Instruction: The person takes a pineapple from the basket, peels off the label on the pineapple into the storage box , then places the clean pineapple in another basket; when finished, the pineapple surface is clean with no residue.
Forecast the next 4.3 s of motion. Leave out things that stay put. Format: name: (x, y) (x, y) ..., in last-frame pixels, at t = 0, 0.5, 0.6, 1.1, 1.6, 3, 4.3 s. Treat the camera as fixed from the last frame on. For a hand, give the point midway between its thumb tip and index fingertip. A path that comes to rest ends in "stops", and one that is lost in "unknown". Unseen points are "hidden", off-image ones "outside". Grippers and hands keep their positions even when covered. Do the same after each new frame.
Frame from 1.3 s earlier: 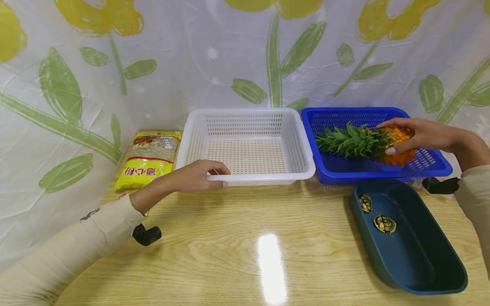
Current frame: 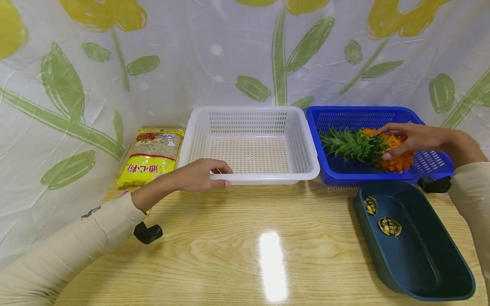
pineapple with green leafy crown: (376, 148) (376, 149) (376, 149) (375, 151) (375, 152) (370, 158) (370, 160)
right hand: (371, 145) (370, 147) (370, 146) (370, 149) (369, 151) (364, 157) (366, 149)

